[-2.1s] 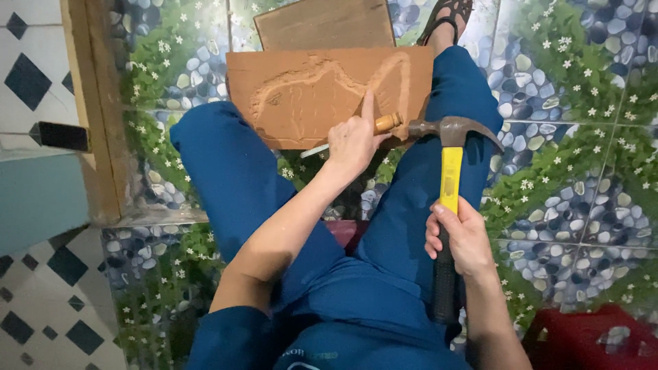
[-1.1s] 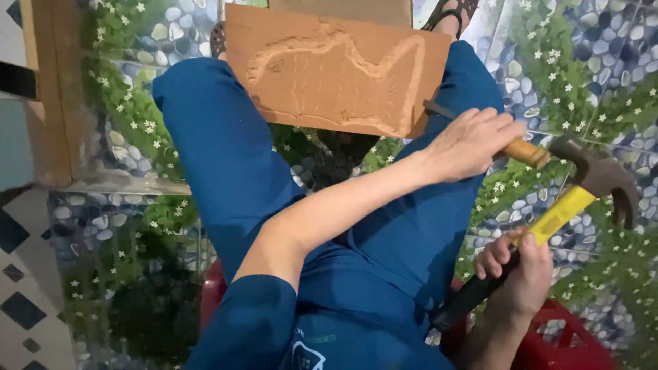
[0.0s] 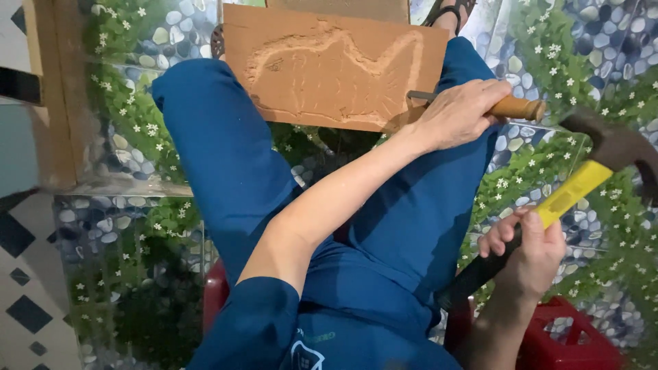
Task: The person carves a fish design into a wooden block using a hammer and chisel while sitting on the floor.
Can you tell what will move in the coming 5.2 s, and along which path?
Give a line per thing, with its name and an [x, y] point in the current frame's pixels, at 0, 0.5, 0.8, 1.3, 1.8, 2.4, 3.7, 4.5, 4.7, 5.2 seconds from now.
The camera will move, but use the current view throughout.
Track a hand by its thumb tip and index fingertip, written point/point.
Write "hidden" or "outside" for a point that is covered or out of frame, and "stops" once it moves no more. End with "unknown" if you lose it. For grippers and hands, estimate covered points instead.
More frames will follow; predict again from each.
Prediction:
claw hammer with yellow and black handle: [558, 203] [565, 206] [565, 210] [554, 202] [556, 196] [572, 199] [568, 199] [563, 192] [562, 192] [578, 197]
chisel with wooden handle: [475, 103] [476, 102] [475, 103] [475, 99] [474, 100] [484, 99] [477, 97] [480, 91] [478, 90] [484, 88]
left hand: [491, 116]/[501, 103] [492, 115]/[499, 102] [490, 114]/[502, 102] [491, 110]/[499, 99] [485, 110]/[501, 98] [518, 113]/[522, 98] [498, 107]/[521, 93] [506, 104]/[525, 91] [498, 99]/[526, 84] [514, 98]/[530, 87]
right hand: [530, 210]/[519, 216] [533, 212]/[525, 218] [534, 216]/[527, 222] [525, 209]/[516, 214] [530, 205]/[524, 211] [544, 207]/[534, 213] [539, 204]/[532, 212] [536, 197]/[529, 208] [535, 197]/[530, 207] [547, 204]/[538, 209]

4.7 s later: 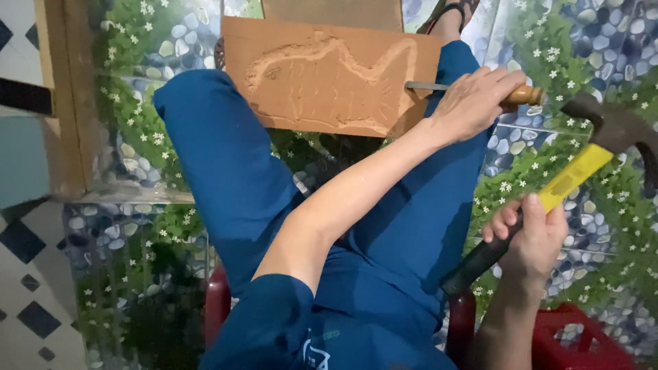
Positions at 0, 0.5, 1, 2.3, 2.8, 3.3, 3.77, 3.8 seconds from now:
claw hammer with yellow and black handle: [557, 189] [573, 194] [551, 185] [555, 184] [558, 178] [554, 176] [553, 172] [557, 171]
chisel with wooden handle: [474, 91] [480, 89] [480, 88] [480, 76] [481, 71] [486, 71] [483, 68] [482, 67]
left hand: [494, 100]/[520, 85] [509, 98]/[524, 87] [498, 94]/[523, 85] [495, 81]/[529, 68] [495, 76]/[530, 63] [504, 80]/[540, 59] [498, 75]/[534, 55] [500, 74]/[534, 54]
right hand: [531, 194]/[525, 204] [543, 201]/[534, 207] [524, 195]/[518, 202] [528, 193]/[522, 198] [529, 183]/[524, 191] [526, 184]/[519, 191] [525, 179]/[519, 187] [528, 178]/[522, 187]

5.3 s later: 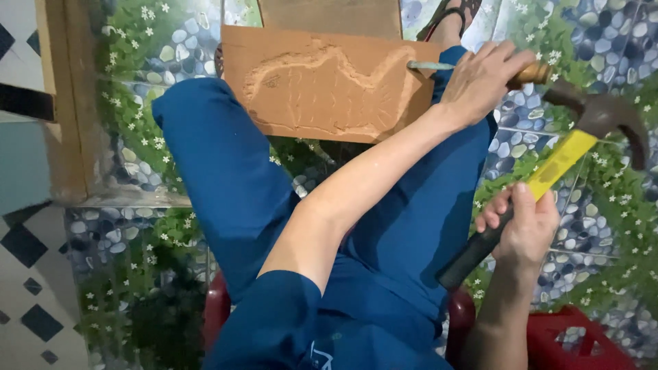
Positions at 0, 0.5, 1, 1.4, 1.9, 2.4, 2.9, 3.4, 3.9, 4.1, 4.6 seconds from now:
claw hammer with yellow and black handle: [549, 174] [562, 171] [563, 171] [569, 171] [565, 166] [549, 161] [565, 159] [561, 156] [575, 149] [552, 140] [574, 138]
chisel with wooden handle: [480, 70] [480, 64] [486, 61] [482, 60] [494, 59] [484, 58] [486, 54] [486, 56] [485, 52] stops
left hand: [497, 69]/[529, 61] [496, 66]/[531, 52] [501, 63]/[542, 46] [496, 61]/[533, 50] [505, 61]/[548, 45] [510, 59]/[541, 38] [501, 51]/[543, 34] [516, 56]/[542, 41] [504, 48]/[538, 34] [500, 51]/[536, 25] [508, 43]/[536, 22]
right hand: [520, 182]/[515, 191] [533, 176]/[526, 184] [532, 176]/[529, 187] [539, 176]/[536, 185] [537, 173]/[529, 177] [521, 167]/[517, 174] [536, 166]/[532, 175] [533, 164]/[527, 170] [547, 154]/[541, 166] [524, 148]/[520, 160] [543, 143]/[535, 155]

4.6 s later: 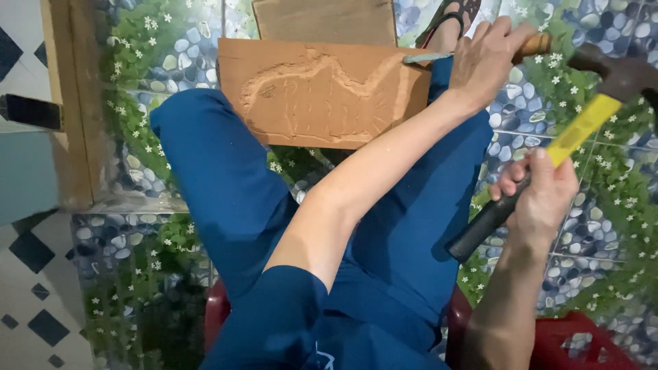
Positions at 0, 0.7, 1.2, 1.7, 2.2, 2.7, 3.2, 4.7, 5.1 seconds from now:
claw hammer with yellow and black handle: [569, 141] [560, 152] [543, 153] [526, 151] [479, 116] [454, 107] [476, 122] [478, 145] [483, 171]
chisel with wooden handle: [477, 51] [428, 31] [367, 53] [367, 55] [344, 59] [343, 63] [346, 65] [398, 35] [422, 130]
left hand: [504, 46]/[532, 24] [437, 20]/outside [415, 48]/[403, 27] [407, 54]/[394, 40] [366, 41]/[371, 30] [365, 51]/[362, 41] [382, 44]/[367, 35] [433, 40]/[437, 10] [443, 144]/[458, 125]
right hand: [538, 146]/[531, 159] [531, 158]/[524, 167] [516, 160]/[512, 170] [501, 159]/[498, 168] [463, 132]/[471, 142] [449, 126]/[469, 132] [464, 136]/[473, 149] [460, 153]/[461, 163] [468, 178]/[461, 183]

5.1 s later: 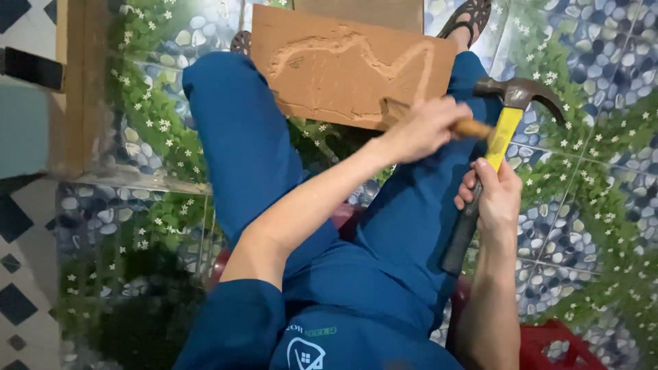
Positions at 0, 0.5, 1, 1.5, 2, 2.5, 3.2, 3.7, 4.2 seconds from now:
claw hammer with yellow and black handle: [497, 152] [475, 209] [458, 214] [462, 216] [462, 217] [461, 221] [461, 217] stops
chisel with wooden handle: [437, 116] [370, 163] [365, 171] [375, 170] [369, 167] [359, 155] [366, 159] [369, 163] [384, 156]
left hand: [455, 131]/[472, 113] [390, 170]/[389, 120] [377, 172]/[391, 132] [388, 172]/[404, 134] [380, 168]/[394, 128] [369, 158]/[371, 115] [380, 160]/[400, 128] [382, 169]/[394, 128] [406, 165]/[417, 134]
right hand: [482, 159]/[474, 163] [461, 215]/[456, 218] [445, 218]/[441, 221] [451, 218]/[445, 221] [450, 219]/[444, 223] [447, 224]/[446, 230] [449, 219]/[444, 223] [448, 217]/[444, 223] [454, 215]/[448, 220]

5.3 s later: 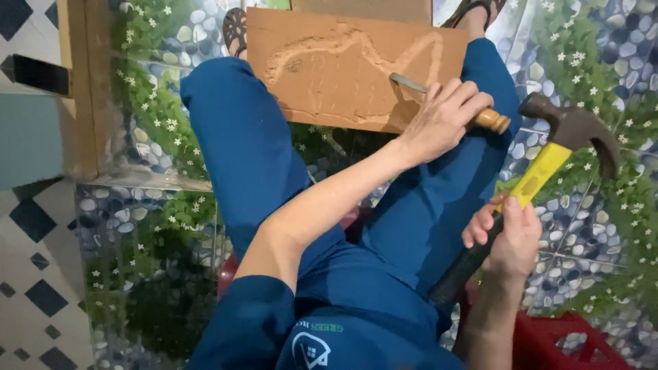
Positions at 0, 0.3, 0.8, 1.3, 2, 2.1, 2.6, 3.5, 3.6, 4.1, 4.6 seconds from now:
claw hammer with yellow and black handle: [526, 189] [537, 197] [533, 194] [530, 194] [525, 196] [527, 198] [588, 223] [590, 202] [590, 201] [580, 200] [589, 204]
chisel with wooden handle: [448, 101] [452, 97] [455, 89] [457, 95] [459, 114] [454, 108] [520, 117] [511, 101] [508, 102] [496, 97] [492, 106]
left hand: [464, 112]/[489, 105] [460, 101]/[494, 104] [465, 102]/[501, 88] [471, 113]/[496, 105] [483, 131]/[498, 121] [481, 124]/[495, 108] [520, 124]/[577, 114] [521, 110]/[561, 89] [519, 110]/[559, 89] [510, 110]/[548, 82] [508, 114]/[543, 92]
right hand: [509, 196]/[494, 201] [520, 205]/[504, 209] [514, 201]/[502, 208] [515, 202]/[500, 207] [517, 207]/[498, 207] [518, 208]/[500, 208] [570, 228]/[552, 231] [570, 205]/[558, 212] [569, 203]/[554, 209] [558, 204]/[548, 209] [563, 207]/[553, 215]

